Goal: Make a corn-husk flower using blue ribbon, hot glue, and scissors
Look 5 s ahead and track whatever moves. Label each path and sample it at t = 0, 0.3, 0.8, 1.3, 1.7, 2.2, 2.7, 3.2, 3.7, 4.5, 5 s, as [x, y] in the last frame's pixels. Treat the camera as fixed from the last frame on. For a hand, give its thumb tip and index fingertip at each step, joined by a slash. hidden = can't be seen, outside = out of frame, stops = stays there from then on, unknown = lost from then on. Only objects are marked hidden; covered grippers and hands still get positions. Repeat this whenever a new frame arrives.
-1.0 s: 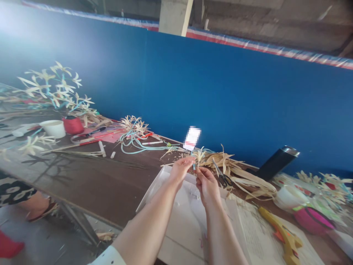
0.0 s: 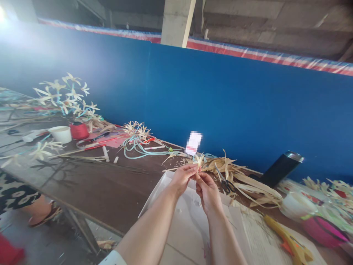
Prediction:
small corn-husk flower: [199, 161] [199, 161] [209, 169] [210, 171] [209, 171] [208, 172] [206, 171] [205, 170] [204, 167] stops
left hand: [199, 168]/[200, 169] [198, 167]/[199, 170] [203, 172]/[205, 172] [204, 174]/[207, 173] [204, 175]/[206, 174] [205, 175]/[206, 175] [204, 175]/[203, 174] [205, 175]/[203, 174] [204, 173]/[205, 174] stops
right hand: [197, 174]/[197, 175] [197, 175]/[197, 174] [219, 173]/[214, 173] [213, 172]/[213, 176] [213, 173]/[214, 177] [212, 174]/[213, 175] [211, 174]/[212, 176] [210, 174]/[212, 173] [208, 173]/[211, 170] stops

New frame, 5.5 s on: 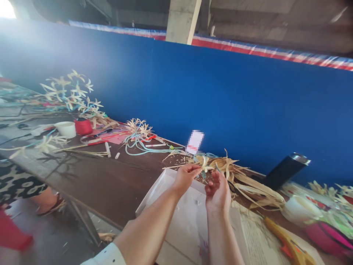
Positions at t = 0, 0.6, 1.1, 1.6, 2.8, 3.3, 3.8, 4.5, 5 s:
small corn-husk flower: [205, 166] [205, 167] [203, 167] [203, 166] [210, 178] [208, 173] [204, 169] [202, 168] [200, 166]
thin blue-grey stick: [217, 169] [218, 171] [217, 171] [219, 172] [223, 176] [219, 170] [219, 172] stops
left hand: [202, 169]/[202, 168] [202, 171]/[205, 171] [200, 170]/[202, 170] [201, 169]/[202, 169] [208, 180]/[208, 181] [206, 177]/[206, 176] [202, 171]/[202, 170] [202, 171]/[200, 170] [199, 169]/[198, 169]
right hand: [219, 172]/[218, 172] [207, 173]/[206, 176] [202, 172]/[202, 178] [210, 169]/[205, 176] [213, 174]/[214, 179] [223, 172]/[216, 174] [210, 174]/[210, 173] [209, 174]/[209, 174] [209, 173]/[210, 177]

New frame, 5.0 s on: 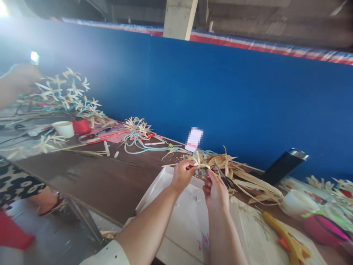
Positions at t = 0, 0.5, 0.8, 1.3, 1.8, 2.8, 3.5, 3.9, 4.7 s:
small corn-husk flower: [199, 163] [200, 165] [200, 166] [197, 164] [196, 164] [202, 164] [203, 168] stops
thin blue-grey stick: [219, 171] [219, 170] [217, 169] [223, 185] [228, 200] [216, 165] [221, 170] [220, 168] [219, 167]
left hand: [198, 166]/[197, 166] [198, 167]/[199, 165] [197, 168]/[199, 167] [196, 166]/[196, 165] [196, 167]/[196, 166] [202, 168]/[198, 169] [206, 172]/[204, 172] [205, 172]/[204, 172] [201, 171]/[203, 170]
right hand: [208, 170]/[209, 173] [211, 170]/[213, 174] [226, 171]/[225, 177] unknown

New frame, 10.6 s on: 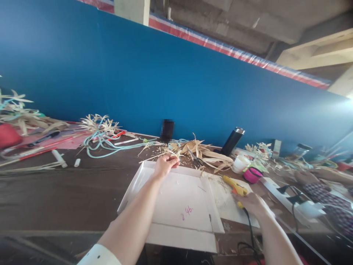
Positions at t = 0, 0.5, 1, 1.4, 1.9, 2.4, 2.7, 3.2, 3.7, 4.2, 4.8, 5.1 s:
yellow hot glue gun: [238, 188] [259, 182] [210, 172] [209, 171] stops
right hand: [235, 191]/[245, 199] [245, 191]/[249, 189] [206, 184]/[206, 186] [203, 180]/[203, 183] [200, 179]/[200, 184] [200, 179]/[199, 178] [200, 178]/[199, 179] [200, 178]/[200, 181] [200, 178]/[200, 182] [200, 178]/[203, 187] [200, 178]/[204, 188] [200, 178]/[201, 183]

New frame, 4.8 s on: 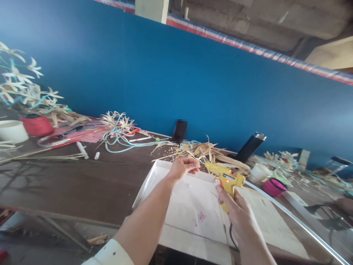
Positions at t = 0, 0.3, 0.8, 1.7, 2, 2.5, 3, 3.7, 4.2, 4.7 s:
small corn-husk flower: [196, 160] [196, 160] [196, 160] [197, 160] [197, 160] [189, 153] [191, 156] stops
yellow hot glue gun: [227, 178] [227, 178] [232, 180] [256, 199] [259, 202] stops
thin blue-grey stick: [224, 229] [224, 229] [224, 229] [224, 229] [224, 229] [204, 154] [207, 156] stops
left hand: [201, 164]/[198, 165] [201, 164]/[198, 165] [201, 163]/[198, 165] [201, 165]/[198, 167] [201, 165]/[199, 166] [192, 156]/[190, 157] [196, 160]/[193, 161] stops
right hand: [218, 185]/[221, 196] [218, 185]/[218, 191] [222, 188]/[221, 191] [256, 197]/[255, 211] [259, 186]/[260, 188] [194, 156]/[193, 156] [196, 157]/[196, 159] stops

